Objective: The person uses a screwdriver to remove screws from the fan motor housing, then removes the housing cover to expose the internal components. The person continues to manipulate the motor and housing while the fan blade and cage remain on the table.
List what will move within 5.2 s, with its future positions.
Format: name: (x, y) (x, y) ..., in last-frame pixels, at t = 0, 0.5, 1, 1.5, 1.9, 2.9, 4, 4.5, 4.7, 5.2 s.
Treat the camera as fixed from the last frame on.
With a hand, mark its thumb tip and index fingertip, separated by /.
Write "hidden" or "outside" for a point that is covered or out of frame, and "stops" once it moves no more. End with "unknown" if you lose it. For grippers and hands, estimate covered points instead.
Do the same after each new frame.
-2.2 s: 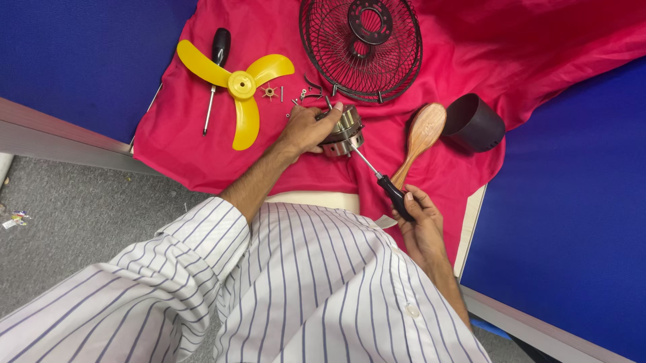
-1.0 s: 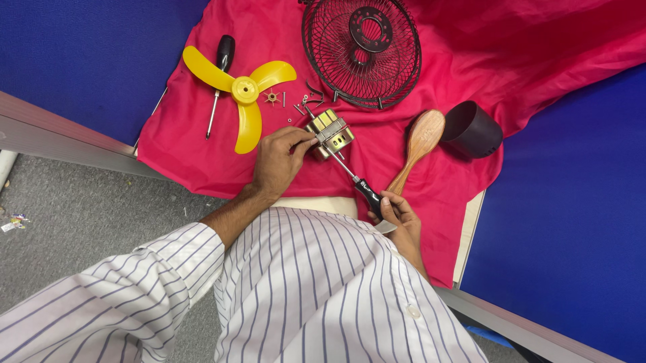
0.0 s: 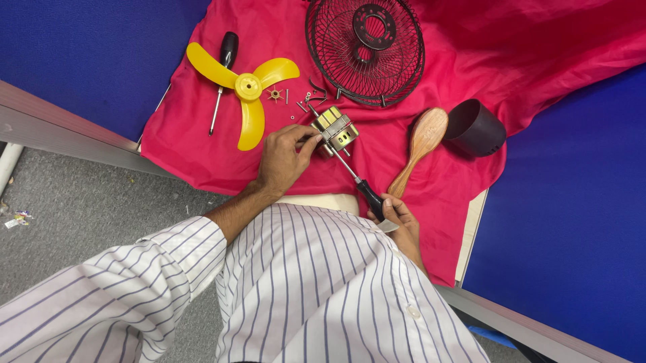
black-handled screwdriver: (360, 183) (360, 182) (360, 182) (367, 179) (367, 179) (365, 180) (359, 183) (385, 185) (382, 160) (380, 137)
left hand: (319, 138)/(317, 132) (319, 138)/(317, 133) (320, 136)/(318, 131) (318, 137)/(316, 131) (319, 135)/(318, 130) (320, 136)/(318, 131) (320, 135)/(318, 129) (325, 128)/(316, 115) (357, 136)/(333, 91) (356, 141)/(340, 116)
right hand: (389, 201)/(381, 198) (391, 199)/(379, 198) (398, 198)/(384, 197) (404, 192)/(387, 192) (394, 201)/(394, 183) (393, 197)/(382, 187) (371, 214)/(380, 190) (373, 194)/(375, 216) (367, 172)/(364, 179) (347, 156)/(349, 146)

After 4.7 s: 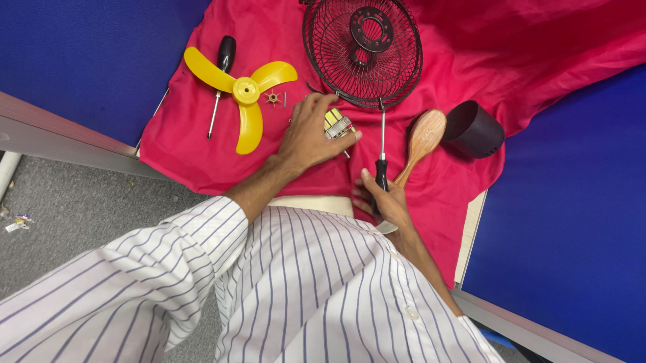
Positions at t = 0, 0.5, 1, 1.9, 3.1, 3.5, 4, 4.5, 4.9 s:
metal fan motor: (335, 128) (336, 137) (354, 132) (371, 115) (368, 137) (368, 126) (363, 130) (355, 134) (327, 136)
black-handled screwdriver: (382, 161) (378, 139) (409, 123) (436, 117) (423, 131) (390, 149) (392, 146) (395, 139) (363, 156)
left hand: (356, 138)/(331, 94) (355, 143)/(339, 119) (352, 116)/(341, 85) (373, 116)/(365, 73) (371, 149)/(364, 111) (374, 140)/(362, 103) (369, 141)/(353, 104) (364, 137)/(350, 113) (340, 149)/(314, 111)
right hand: (366, 174)/(364, 181) (346, 158)/(348, 148) (373, 139)/(380, 140) (362, 149)/(401, 120) (408, 134)/(386, 129) (408, 130)/(381, 122) (400, 139)/(372, 129) (391, 139)/(365, 132) (369, 161)/(372, 176)

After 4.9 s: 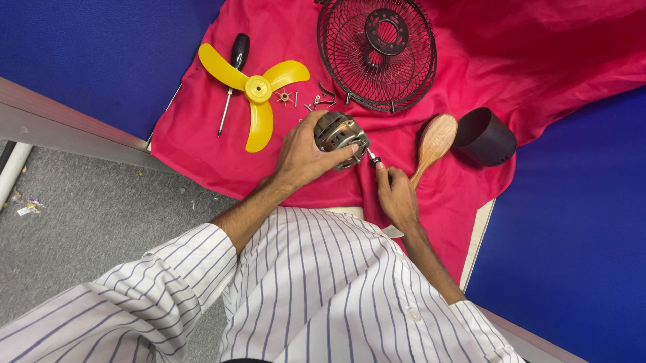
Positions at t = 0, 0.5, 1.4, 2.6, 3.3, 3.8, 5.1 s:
black-handled screwdriver: (376, 161) (367, 138) stops
long silver screw: (309, 108) (309, 108) (303, 101) (362, 126) (358, 130) hidden (343, 115)
left hand: (352, 152)/(328, 113) (345, 163)/(328, 118) (339, 165)/(325, 122) (350, 150)/(330, 105) (352, 164)/(338, 114) (351, 169)/(338, 123) (343, 173)/(337, 122)
right hand: (380, 164)/(381, 180) (351, 114)/(354, 111) (308, 106)/(309, 101) (368, 130)/(370, 125) (350, 141)/(360, 119) (350, 143)/(356, 131) (346, 114)/(345, 114)

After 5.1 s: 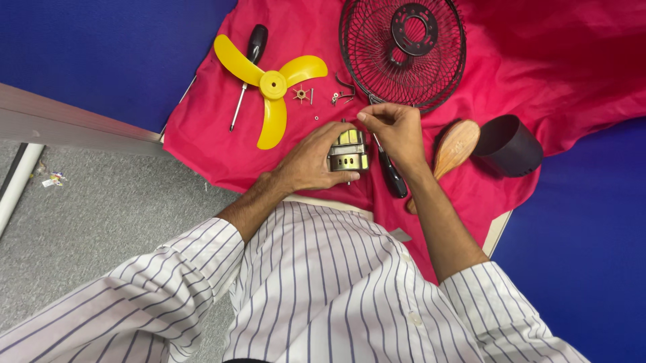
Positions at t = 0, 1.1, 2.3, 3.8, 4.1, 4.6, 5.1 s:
long silver screw: (359, 118) (361, 145) (362, 140) (361, 147) (360, 147) (359, 147) (363, 151)
left hand: (356, 179)/(352, 125) (352, 165)/(350, 132) stops
right hand: (362, 116)/(362, 116) (366, 142)/(362, 142) (364, 138)/(363, 136) (365, 145)/(376, 125) (362, 145)/(377, 124) (363, 148)/(384, 124) (369, 153)/(389, 132)

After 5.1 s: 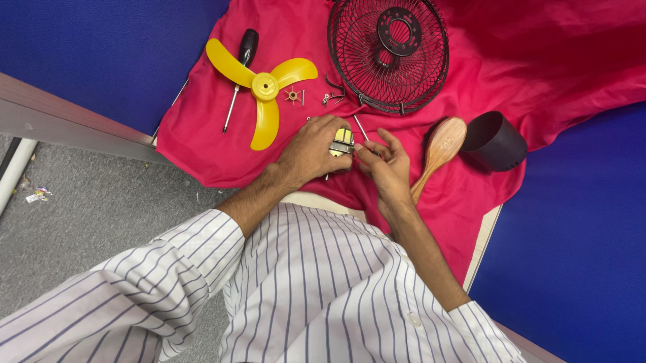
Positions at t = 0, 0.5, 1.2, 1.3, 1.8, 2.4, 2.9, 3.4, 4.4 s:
metal fan motor: (338, 144) (334, 148) (331, 151) (331, 151) (331, 151) (335, 149) (344, 131) (362, 129) (354, 140)
left hand: (348, 160)/(347, 126) (324, 120)/(324, 110) (306, 96)/(311, 86) (301, 95)/(308, 85) (305, 117)/(308, 110) (326, 110)/(321, 109) (325, 103)/(326, 104) (338, 97)/(343, 98) (343, 128)/(339, 120)
right hand: (360, 150)/(379, 130) (366, 142)/(364, 136) (360, 135)/(358, 127) (360, 135)/(357, 126) (360, 136)/(358, 128) (356, 150)/(350, 155) (343, 151)/(364, 127) (366, 134)/(366, 118) (344, 144)/(369, 112)

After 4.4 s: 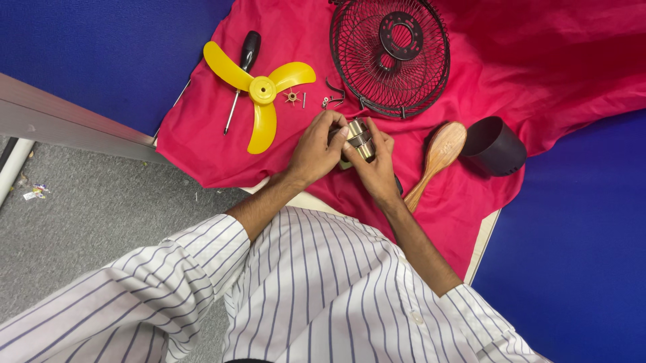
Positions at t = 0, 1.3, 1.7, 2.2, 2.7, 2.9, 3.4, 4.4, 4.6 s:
metal fan motor: (355, 142) (344, 128) (344, 128) (366, 139) (364, 138) (361, 137) stops
long silver screw: (304, 100) hidden (325, 70) (378, 131) (376, 134) stops
left hand: (344, 130)/(340, 122) (303, 115)/(299, 113) (314, 108)/(309, 105) (371, 123)/(367, 117) (369, 128)/(366, 122) (366, 124)/(363, 118) (366, 128)/(364, 120) (359, 127)/(356, 118) (358, 130)/(357, 121)
right hand: (345, 146)/(371, 115) (301, 95)/(303, 86) (329, 71)/(328, 62) (384, 137)/(384, 131) (382, 135)/(378, 136) (382, 135)/(378, 135) (380, 131)/(380, 124) (380, 135)/(382, 122) (377, 133)/(382, 117)

